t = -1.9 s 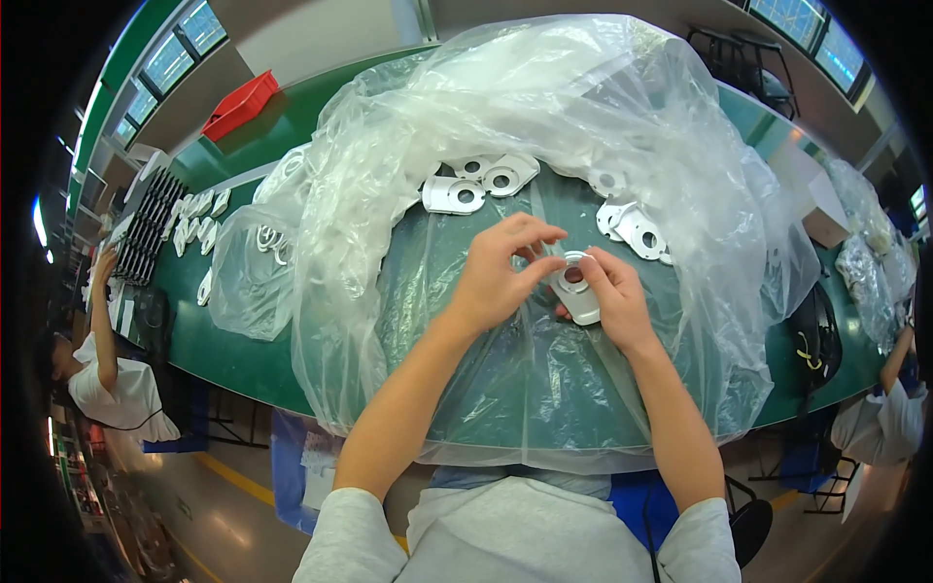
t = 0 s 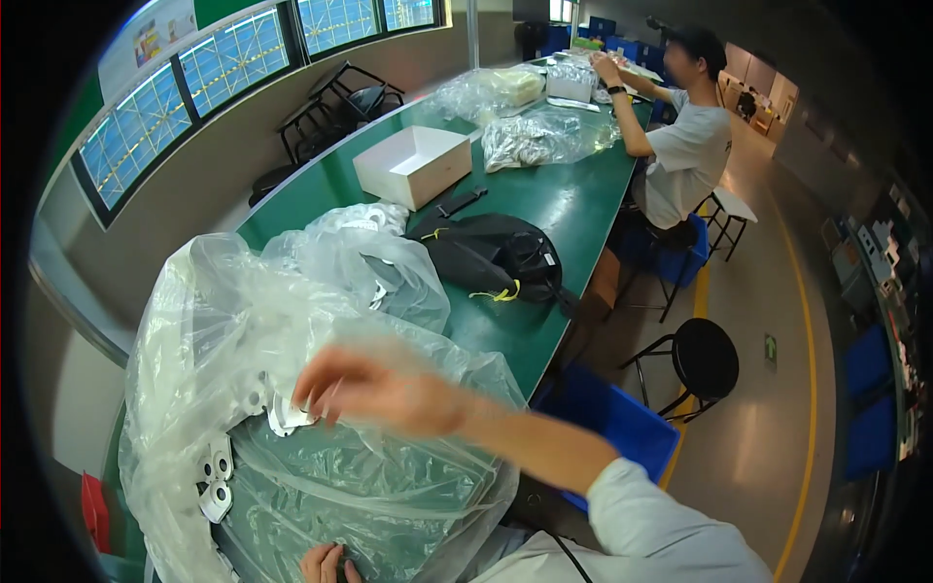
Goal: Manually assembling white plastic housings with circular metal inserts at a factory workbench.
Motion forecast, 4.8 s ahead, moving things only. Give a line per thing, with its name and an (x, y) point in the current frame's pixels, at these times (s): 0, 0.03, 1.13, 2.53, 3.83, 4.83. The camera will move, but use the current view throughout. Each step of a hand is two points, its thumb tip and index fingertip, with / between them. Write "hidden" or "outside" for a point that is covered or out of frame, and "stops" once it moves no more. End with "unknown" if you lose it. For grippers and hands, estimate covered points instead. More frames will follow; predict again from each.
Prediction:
white plastic housing: (293, 417) (293, 417) (293, 417) (293, 417) (290, 423) (272, 421)
left hand: (342, 561)/(337, 549) (340, 562)/(335, 551) (341, 567)/(338, 556) (343, 565)/(340, 555) (287, 441)/(271, 422) (267, 437)/(251, 427)
right hand: (326, 449)/(306, 426) (369, 405)/(330, 353) (840, 437)/(862, 395) (400, 308)/(399, 309) (377, 298)/(382, 292) (375, 302)/(380, 290)

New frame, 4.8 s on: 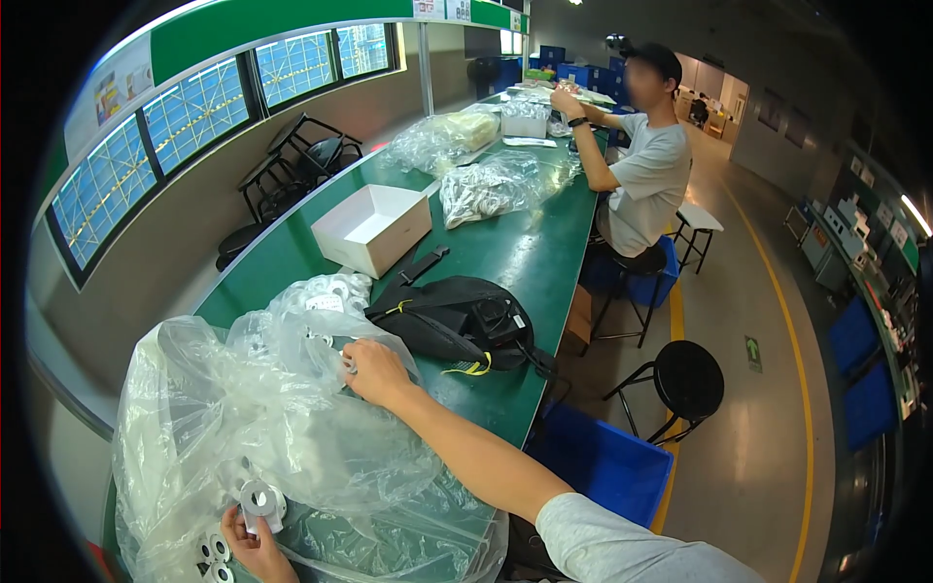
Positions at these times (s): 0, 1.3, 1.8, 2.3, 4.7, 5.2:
white plastic housing: (259, 504) (256, 519) (260, 526) (259, 530) (268, 530) (267, 530)
left hand: (257, 518)/(240, 510) (245, 516)/(244, 511) stops

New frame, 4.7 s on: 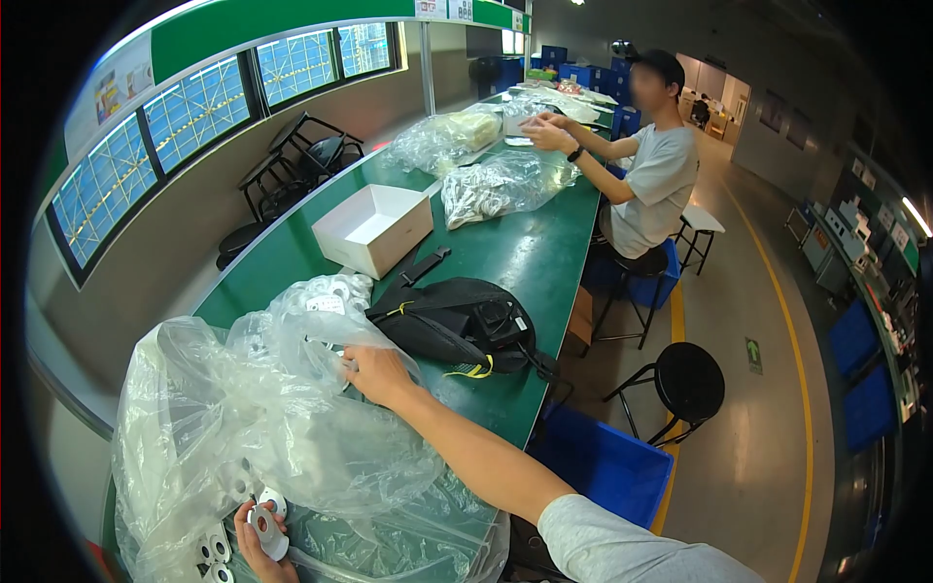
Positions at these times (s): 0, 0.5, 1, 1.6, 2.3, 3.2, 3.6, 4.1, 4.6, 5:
white plastic housing: (268, 531) (268, 531) (268, 530) (270, 531) (273, 536) hidden hidden (276, 570) (355, 542) (357, 541)

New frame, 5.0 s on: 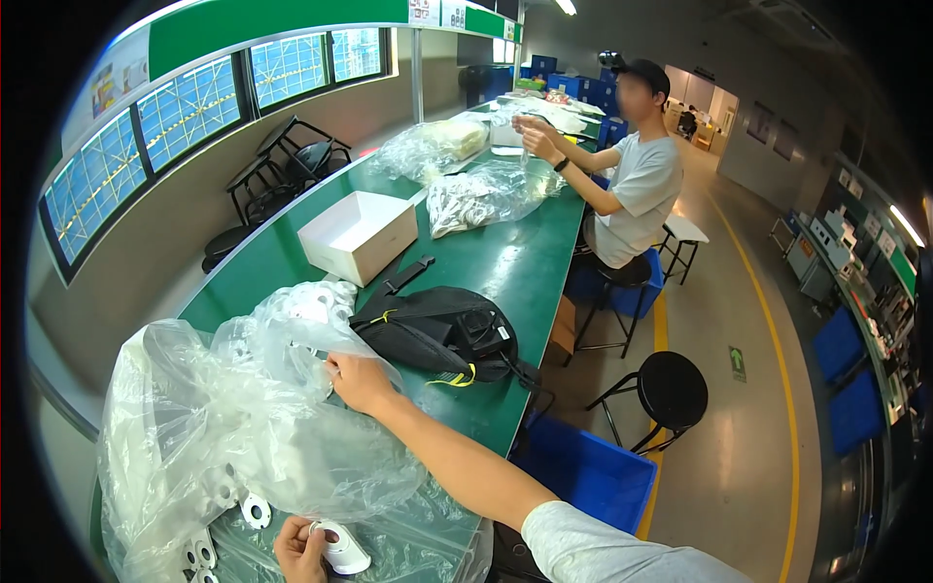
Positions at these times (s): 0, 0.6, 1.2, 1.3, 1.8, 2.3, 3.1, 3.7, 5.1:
white plastic housing: (341, 548) (343, 551) (341, 553) (343, 553) (339, 551) (338, 553) (339, 557) (347, 536) outside
circular metal insert: hidden hidden hidden hidden hidden hidden (325, 366) (384, 351) outside
left hand: (318, 529)/(317, 525) (320, 531)/(320, 526) (322, 533)/(322, 526) (322, 533)/(323, 528) (320, 534)/(325, 531) (319, 535)/(323, 531) (326, 535)/(330, 540) (330, 518)/(337, 516) unknown
right hand: (326, 365)/(332, 367) (326, 363)/(334, 367) (325, 365)/(332, 368) (326, 365)/(332, 368) (326, 363)/(333, 368) (323, 362)/(332, 368) (323, 367)/(331, 362) (392, 339)/(397, 334) outside

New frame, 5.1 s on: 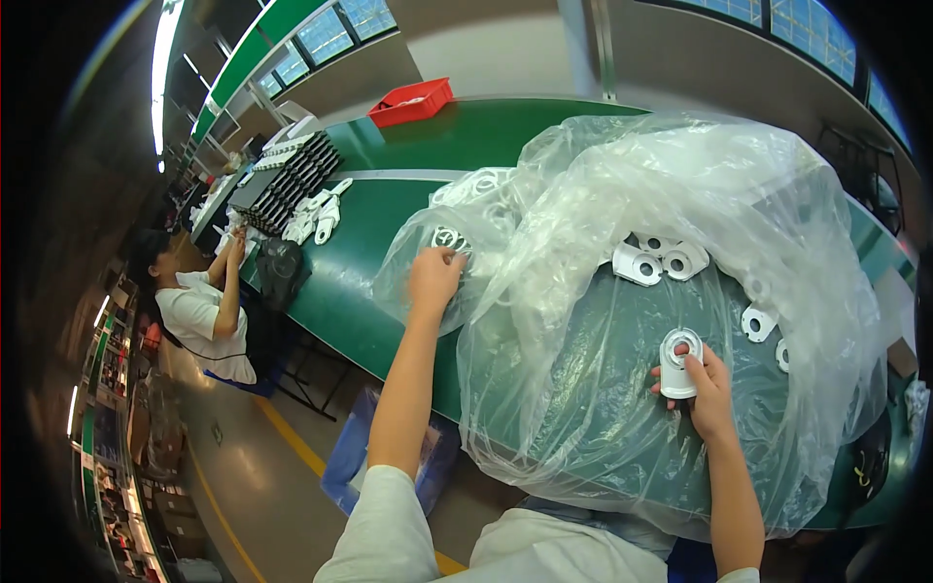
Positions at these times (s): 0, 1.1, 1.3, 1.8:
white plastic housing: (679, 364) (677, 359) (677, 359) (663, 347)
circular metal insert: (681, 347) (677, 343) (679, 342) (665, 333)
small white plastic ring: (450, 251) (673, 336) (672, 337) (662, 329)
left hand: (454, 254)/(450, 252) (655, 361)/(677, 352) (653, 359)/(675, 353) (637, 347)/(656, 343)
right hand: (690, 354)/(675, 350) (693, 343)/(665, 343) (683, 350)/(666, 341) (656, 350)/(654, 323)

